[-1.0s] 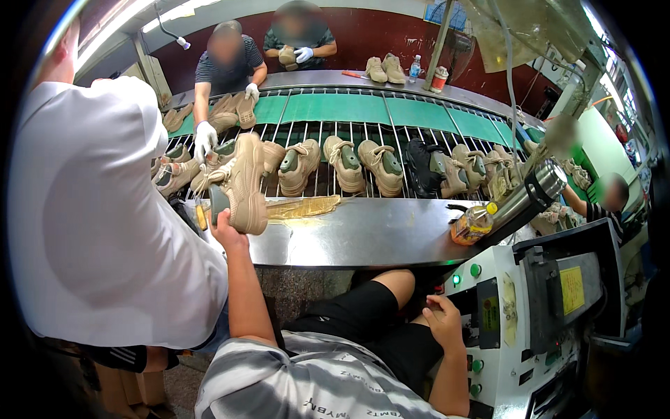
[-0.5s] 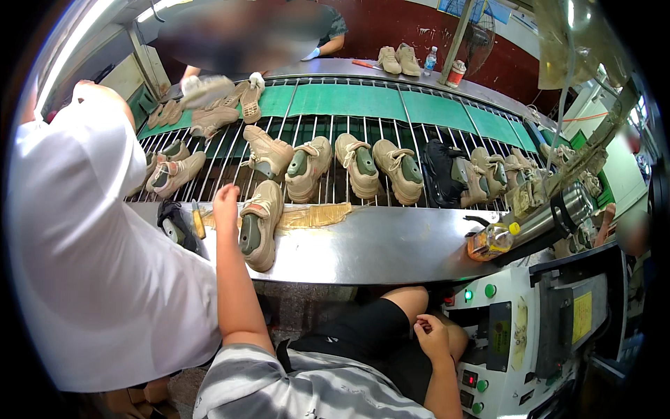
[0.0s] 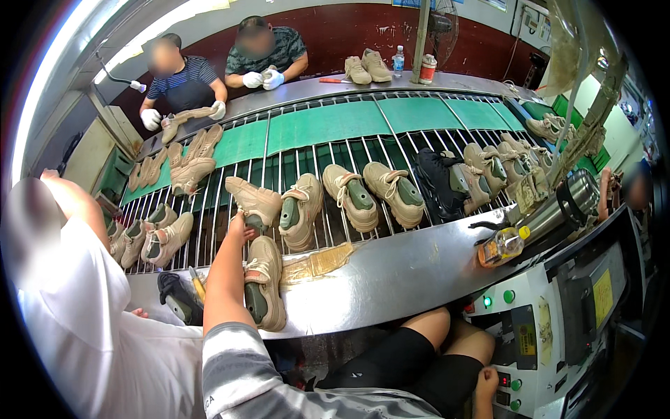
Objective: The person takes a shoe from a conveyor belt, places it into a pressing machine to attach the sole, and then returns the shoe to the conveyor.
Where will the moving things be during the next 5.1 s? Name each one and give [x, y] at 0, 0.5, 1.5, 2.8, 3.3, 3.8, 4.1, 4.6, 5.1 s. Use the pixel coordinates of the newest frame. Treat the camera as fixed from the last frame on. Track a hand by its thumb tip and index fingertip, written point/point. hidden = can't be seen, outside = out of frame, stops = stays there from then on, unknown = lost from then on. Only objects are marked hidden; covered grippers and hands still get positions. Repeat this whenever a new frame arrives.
beige sneaker with green last: [265, 283] [265, 283] [265, 283] [265, 283] [265, 283] [269, 274] [265, 286] [270, 254] [296, 210]
beige sneaker with green last: [254, 202] [254, 183] [506, 305] [590, 390] [590, 390] hidden hidden hidden hidden
left hand: [244, 210]/[249, 219] [257, 190]/[254, 190] [441, 330]/[442, 292] [482, 397]/[481, 393] [494, 350]/[493, 350] [279, 300]/[254, 306] [281, 304]/[253, 311] [282, 265]/[257, 263] [310, 232]/[285, 228]
right hand: [481, 373]/[482, 373] [466, 403]/[470, 400] [486, 341]/[504, 290] outside outside [466, 406]/[463, 406] outside [452, 415]/[450, 418] [479, 398]/[479, 397]

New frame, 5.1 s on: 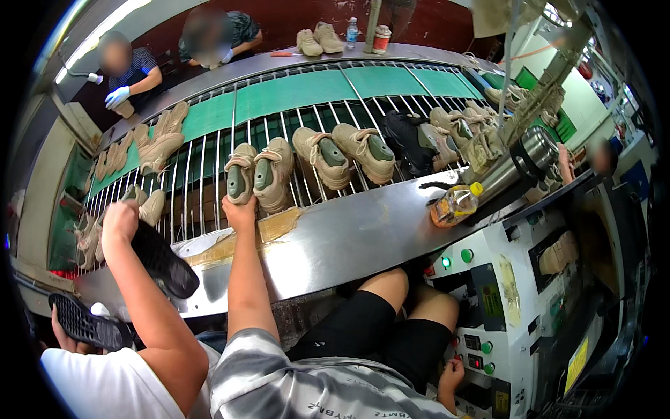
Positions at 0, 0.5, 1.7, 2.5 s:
beige sneaker with green last: [241, 174] [249, 174] [255, 178] [255, 178]
beige sneaker with green last: [558, 253] [558, 253] [558, 269] [555, 265]
left hand: [255, 195]/[231, 193] [263, 203]/[237, 197] [283, 198]/[274, 193] [388, 279]/[386, 260]
right hand: [448, 364]/[448, 363] [505, 314]/[512, 309] [556, 240]/[562, 249] [530, 262]/[541, 261]

